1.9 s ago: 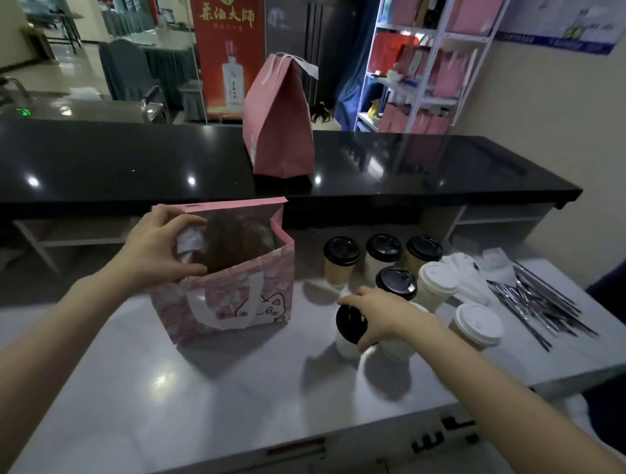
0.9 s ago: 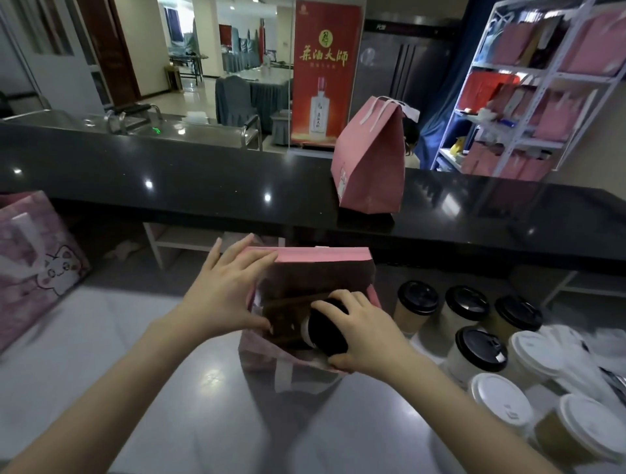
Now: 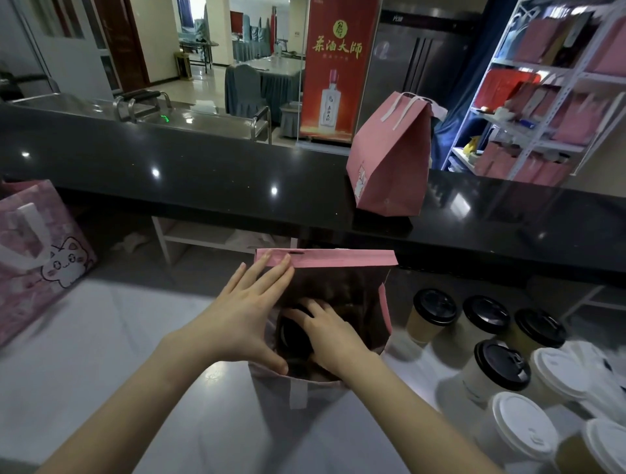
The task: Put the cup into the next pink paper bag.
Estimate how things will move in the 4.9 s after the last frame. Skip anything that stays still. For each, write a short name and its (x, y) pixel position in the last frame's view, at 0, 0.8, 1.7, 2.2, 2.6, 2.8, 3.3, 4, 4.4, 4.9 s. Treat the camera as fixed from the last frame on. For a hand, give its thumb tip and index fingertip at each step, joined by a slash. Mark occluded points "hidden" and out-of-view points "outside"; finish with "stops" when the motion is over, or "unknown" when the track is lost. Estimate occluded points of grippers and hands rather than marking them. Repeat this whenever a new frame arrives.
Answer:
pink cat-print paper bag: (323, 321) (318, 320) (320, 315) (317, 320) (322, 320) (322, 319) (325, 317) (321, 316) (328, 317) (306, 303)
white cup with black lid: (293, 334) (305, 310) (305, 310) (305, 310) (305, 310) (305, 310) (305, 310) hidden hidden hidden
brown cup with black lid: (430, 316) (430, 316) (423, 289) (351, 268) (333, 310) (334, 311) (332, 321) hidden hidden hidden
left hand: (290, 366)/(292, 256) (300, 345)/(311, 252) (324, 327)/(311, 245) (322, 334)/(313, 249) (327, 358)/(318, 261) (325, 355)/(317, 262) (312, 344)/(309, 256) (297, 310)/(302, 239) (296, 306)/(302, 275) (420, 307)/(429, 288)
right hand: (304, 344)/(285, 306) (376, 282)/(374, 280) (419, 311)/(418, 265) (353, 293)/(339, 235) (344, 328)/(326, 274) (345, 330)/(334, 279) (347, 335)/(331, 290) (311, 307)/(319, 275) (384, 315)/(388, 295) (485, 313)/(480, 302)

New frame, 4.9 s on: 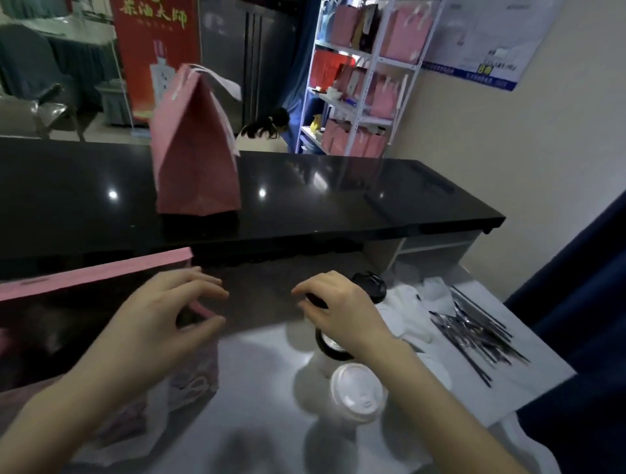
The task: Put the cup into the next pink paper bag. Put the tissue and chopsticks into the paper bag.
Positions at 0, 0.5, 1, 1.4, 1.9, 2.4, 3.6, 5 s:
white tissue: hidden (439, 310) (421, 318) (442, 291) (387, 242) (123, 287) hidden hidden
left hand: (221, 327)/(229, 301) (424, 304)/(426, 300) (415, 328)/(420, 307) (435, 294)/(437, 290) (373, 240)/(376, 228) (33, 321)/(29, 274) (340, 268)/(345, 266) (452, 316)/(463, 309)
right hand: (302, 303)/(297, 293) (446, 325)/(443, 311) (419, 329)/(421, 314) (443, 301)/(439, 291) (387, 240)/(381, 233) (153, 260)/(141, 257) (386, 279)/(380, 276) (482, 327)/(478, 326)

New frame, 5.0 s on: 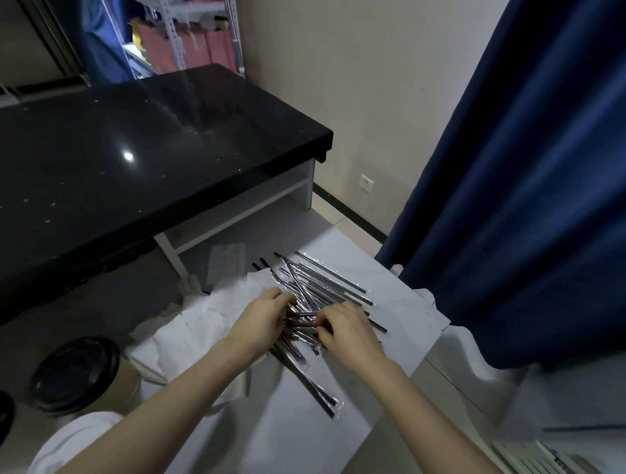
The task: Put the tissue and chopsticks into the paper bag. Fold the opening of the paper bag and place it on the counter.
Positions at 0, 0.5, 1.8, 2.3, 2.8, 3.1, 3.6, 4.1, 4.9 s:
wrapped dark chopsticks: (304, 319) (291, 322) hidden hidden hidden hidden hidden hidden hidden
left hand: (278, 319)/(294, 299) (263, 334)/(272, 305) unknown
right hand: (317, 322)/(316, 319) (310, 338)/(305, 324) unknown

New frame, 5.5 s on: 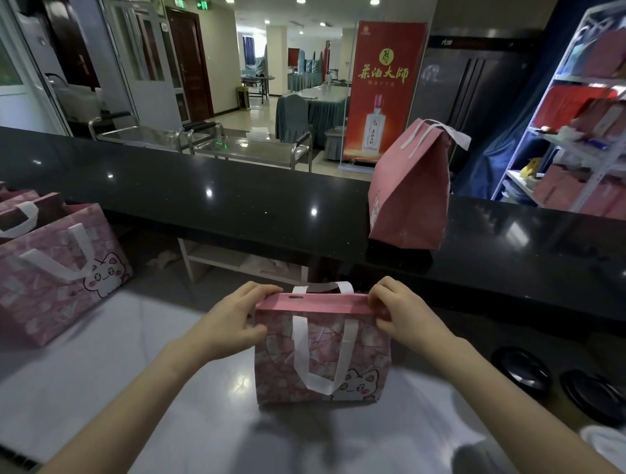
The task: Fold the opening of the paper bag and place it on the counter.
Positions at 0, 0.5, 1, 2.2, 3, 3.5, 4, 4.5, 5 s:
pink cat-print paper bag: (323, 347) (321, 347) (320, 349) (317, 350) (264, 352) (241, 369) (241, 223) (336, 200) (342, 184)
left hand: (271, 326)/(284, 291) (275, 323)/(281, 294) (277, 300)/(275, 300) (260, 315)/(254, 313) (241, 430)/(229, 375) (229, 444)/(218, 391) (230, 291)/(202, 234) (295, 225)/(309, 183) (302, 203)/(305, 173)
right hand: (374, 316)/(369, 306) (375, 318)/(372, 310) (370, 303)/(365, 301) (368, 299)/(359, 301) (278, 429)/(293, 359) (291, 418)/(273, 351) (286, 282)/(292, 210) (346, 239)/(356, 176) (351, 213)/(359, 168)

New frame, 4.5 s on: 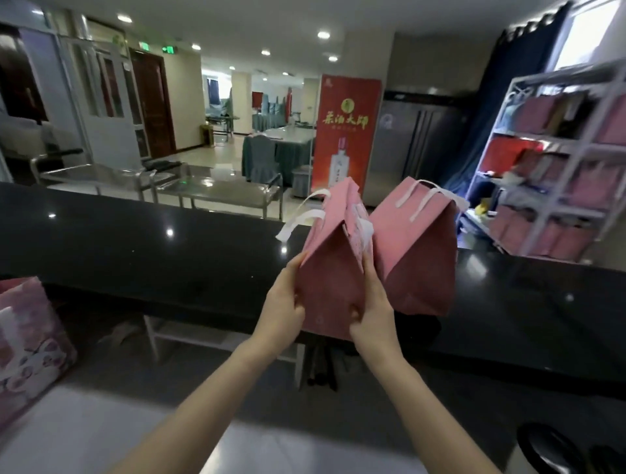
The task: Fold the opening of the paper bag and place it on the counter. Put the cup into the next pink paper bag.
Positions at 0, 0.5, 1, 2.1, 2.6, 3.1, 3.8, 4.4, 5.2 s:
pink cat-print paper bag: (335, 264) (335, 242) (327, 238) stops
pink cat-print paper bag: (29, 342) (29, 342) (29, 342) outside outside outside (439, 467) outside outside
left hand: (297, 303)/(312, 254) (300, 271)/(302, 238) (105, 347)/(113, 362) outside outside outside/(348, 468) (394, 424)/(390, 403) outside/(424, 419) outside/(437, 424)
right hand: (356, 315)/(368, 249) (354, 281)/(363, 234) (194, 338)/(182, 332) outside outside outside outside/(529, 464) outside outside/(461, 473)

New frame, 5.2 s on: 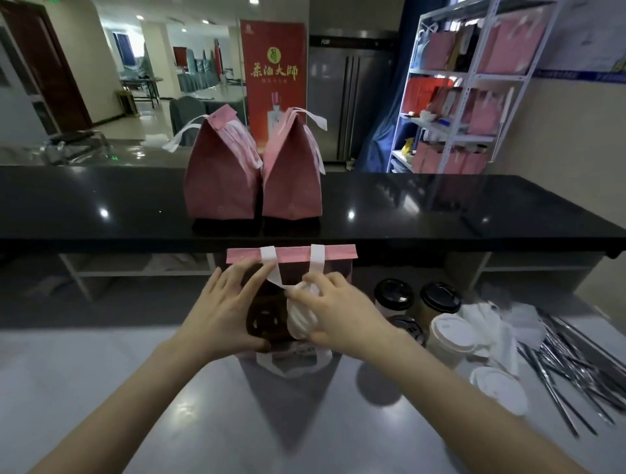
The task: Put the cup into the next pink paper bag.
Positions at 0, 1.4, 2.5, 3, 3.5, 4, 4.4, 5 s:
white cup with white lid: (304, 311) (268, 332) (281, 328) stops
white cup with black lid: (404, 332) (404, 332) (404, 332) (391, 341) (379, 262) (305, 313) (306, 316) (308, 323)
left hand: (276, 347)/(272, 260) (252, 340)/(266, 261) (292, 336)/(303, 266) (301, 349)/(303, 270) (300, 353)/(298, 267) (278, 351)/(283, 274) (277, 351)/(273, 264) (280, 352)/(277, 266)
right hand: (309, 327)/(286, 284) (273, 340)/(249, 313) (361, 319)/(365, 293) (381, 351)/(386, 315) (380, 279)/(368, 225) (310, 326)/(293, 284) (310, 328)/(294, 290) (318, 341)/(304, 300)

